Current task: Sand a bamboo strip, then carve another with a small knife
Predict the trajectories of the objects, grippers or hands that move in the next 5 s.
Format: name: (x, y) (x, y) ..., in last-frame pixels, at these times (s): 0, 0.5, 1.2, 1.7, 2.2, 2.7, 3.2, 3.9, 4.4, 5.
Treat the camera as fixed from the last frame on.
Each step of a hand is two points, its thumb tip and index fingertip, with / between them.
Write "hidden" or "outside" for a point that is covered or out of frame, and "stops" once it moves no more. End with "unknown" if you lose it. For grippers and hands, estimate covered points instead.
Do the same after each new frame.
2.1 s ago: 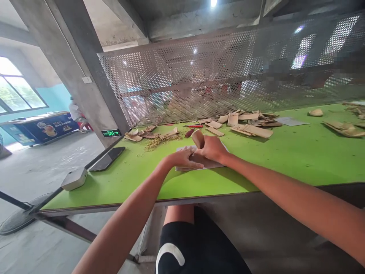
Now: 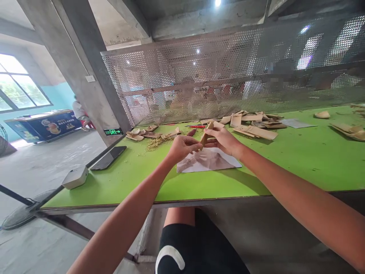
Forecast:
short wide bamboo strip: (206, 134) (200, 139) (202, 140) (203, 142) (204, 138) (206, 138) (205, 139) (207, 138) (205, 137) (209, 138)
left hand: (205, 147)/(202, 147) (202, 146)/(199, 135) (200, 155)/(204, 141) (196, 153)/(203, 146) (202, 149)/(200, 146) (206, 147)/(204, 146) (197, 142)/(200, 147) (202, 150)/(202, 151) (208, 153)/(205, 156) (204, 155)/(205, 156)
right hand: (204, 130)/(205, 131) (202, 137)/(199, 127) (204, 136)/(202, 128) (207, 133)/(207, 131) (211, 131)/(212, 128) (212, 131)/(214, 125) (208, 134)/(210, 129) (206, 132)/(209, 130) (204, 131)/(204, 132) (206, 126)/(210, 132)

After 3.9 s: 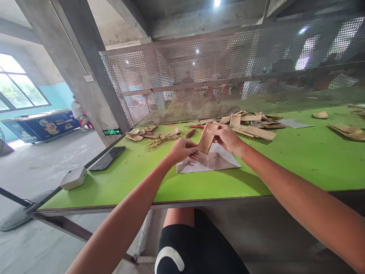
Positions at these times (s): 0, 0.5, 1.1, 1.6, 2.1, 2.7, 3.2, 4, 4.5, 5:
left hand: (201, 150)/(201, 152) (208, 154)/(204, 156) (203, 155)/(204, 156) (208, 152)/(203, 156) (201, 159)/(199, 156) (207, 168)/(200, 161) stops
right hand: (205, 132)/(208, 130) (203, 131)/(203, 132) (205, 126)/(209, 132) (198, 138)/(201, 136) (201, 143)/(206, 137) (202, 140)/(204, 137) (202, 138)/(205, 140) (202, 137)/(205, 141) (201, 140)/(204, 143) (200, 145)/(204, 147)

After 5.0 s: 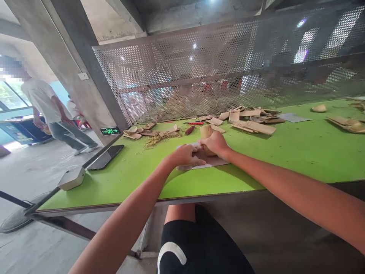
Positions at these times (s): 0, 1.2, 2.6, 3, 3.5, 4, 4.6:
left hand: (206, 165)/(200, 158) (206, 166)/(198, 160) (206, 166)/(199, 159) (206, 166)/(200, 158) (205, 166)/(199, 159) (206, 153)/(207, 152) (214, 151)/(212, 151)
right hand: (199, 141)/(203, 143) (203, 140)/(205, 141) (203, 141)/(204, 142) (203, 141)/(204, 142) (203, 142)/(204, 143) (201, 129)/(205, 131) unknown

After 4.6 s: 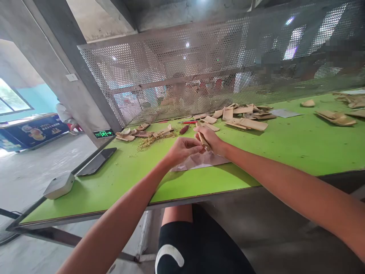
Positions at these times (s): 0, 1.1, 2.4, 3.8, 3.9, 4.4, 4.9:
short wide bamboo strip: (202, 136) (200, 134) (194, 135) (198, 132) (193, 139) (198, 132) (195, 133)
left hand: (207, 150)/(206, 150) (205, 152)/(203, 154) (194, 158)/(190, 150) (193, 159)/(184, 157) (192, 159)/(184, 157) (194, 159)/(185, 158) (195, 160)/(186, 159)

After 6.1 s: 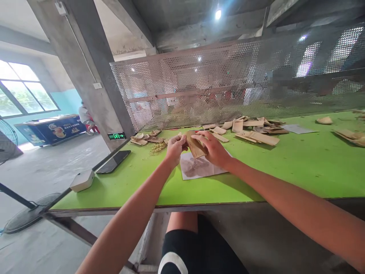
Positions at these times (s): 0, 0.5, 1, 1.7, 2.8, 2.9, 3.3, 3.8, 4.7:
short wide bamboo strip: (195, 145) (198, 150) (199, 152) (199, 149) (198, 151) (198, 151) (199, 153) (200, 152) (201, 150)
left hand: (189, 133)/(187, 141) (197, 137)/(194, 141) (196, 136)/(194, 143) (198, 139)/(197, 143) (199, 140)/(197, 141) (199, 139)/(197, 141) (200, 141)/(197, 142) (199, 139)/(195, 143) (191, 140)/(191, 145)
right hand: (201, 148)/(191, 138) (200, 137)/(200, 137) (202, 136)/(201, 141) (203, 135)/(201, 137) (202, 138)/(200, 136) (201, 138)/(200, 136) (199, 141)/(198, 136) (195, 150)/(193, 136) (199, 145)/(194, 143)

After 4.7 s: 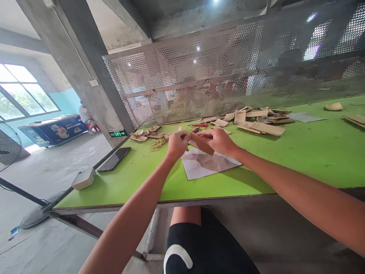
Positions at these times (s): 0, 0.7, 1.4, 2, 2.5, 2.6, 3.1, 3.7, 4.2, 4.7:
short wide bamboo strip: (201, 144) (190, 139) (196, 136) (201, 134) (216, 127) (213, 127) (193, 145) (189, 146) (184, 146) (176, 149)
long narrow bamboo strip: (225, 131) (225, 131) (225, 131) (225, 131) (225, 131) (225, 131) (225, 131) (222, 132) (219, 125) (211, 126)
left hand: (192, 134)/(191, 140) (182, 131)/(180, 138) (184, 132)/(186, 135) (193, 136)/(190, 136) (163, 132)/(164, 133) (167, 137)/(168, 138) (186, 138)/(187, 136) (187, 135)/(187, 133) (182, 133)/(183, 132) (183, 132)/(184, 133)
right hand: (200, 139)/(195, 137) (202, 135)/(198, 142) (207, 136)/(209, 140) (213, 129)/(212, 129) (226, 122)/(226, 122) (223, 125)/(223, 125) (205, 148)/(202, 146) (226, 133)/(227, 133) (228, 127)/(226, 128) (221, 121)/(224, 121)

